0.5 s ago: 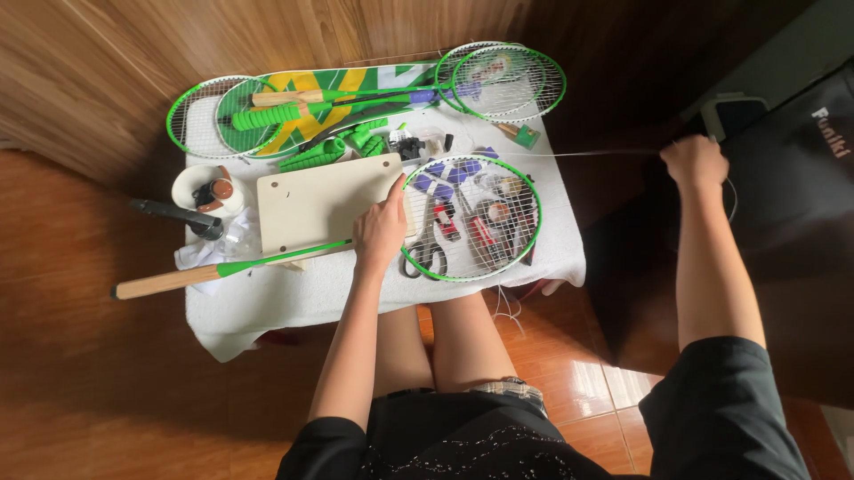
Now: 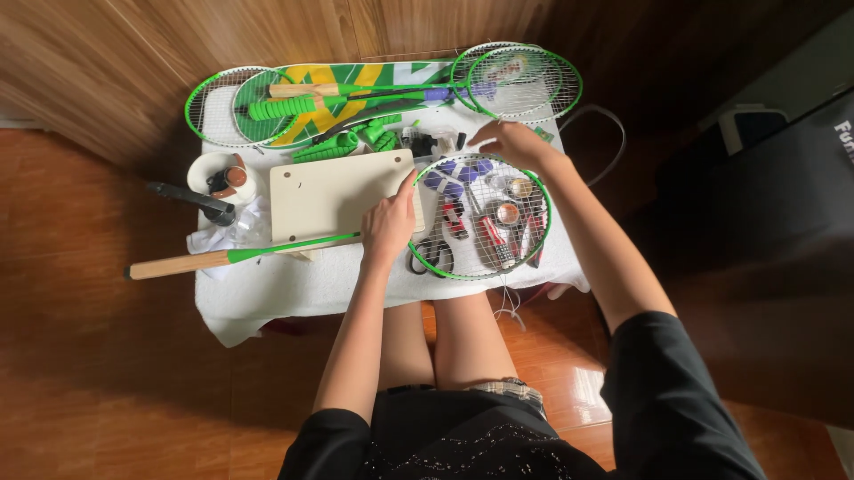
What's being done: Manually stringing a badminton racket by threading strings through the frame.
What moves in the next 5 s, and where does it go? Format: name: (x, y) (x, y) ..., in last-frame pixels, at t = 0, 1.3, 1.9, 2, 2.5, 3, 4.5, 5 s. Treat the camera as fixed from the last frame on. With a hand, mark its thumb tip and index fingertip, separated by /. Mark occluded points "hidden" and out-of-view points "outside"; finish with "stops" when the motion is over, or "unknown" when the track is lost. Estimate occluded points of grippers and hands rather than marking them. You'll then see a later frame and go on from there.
white racket string: (617, 136) (563, 324) (577, 150) (591, 153) (591, 316) (538, 293) (521, 134) (524, 146)
right hand: (479, 149)/(468, 140) (474, 152)/(471, 142) (640, 144)/(641, 146) (653, 148)/(656, 151) (487, 139)/(480, 129) (554, 129)/(553, 126) (562, 116)/(556, 118) (567, 143)/(576, 141)

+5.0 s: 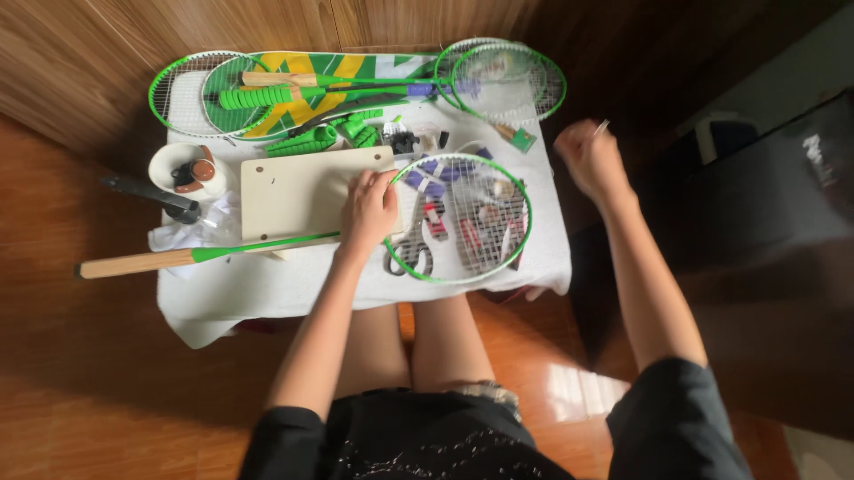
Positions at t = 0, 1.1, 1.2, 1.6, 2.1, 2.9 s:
white racket string: (514, 147) (490, 168) (490, 168) (487, 176) (485, 183) (482, 186)
left hand: (393, 188)/(395, 171) (448, 130)/(450, 139) (449, 135)/(451, 144) (442, 131)/(445, 137) stops
right hand: (557, 144)/(565, 143) (510, 170)/(495, 183) (510, 170)/(495, 182) (495, 229)/(477, 225) (485, 239)/(472, 242) (487, 231)/(469, 233)

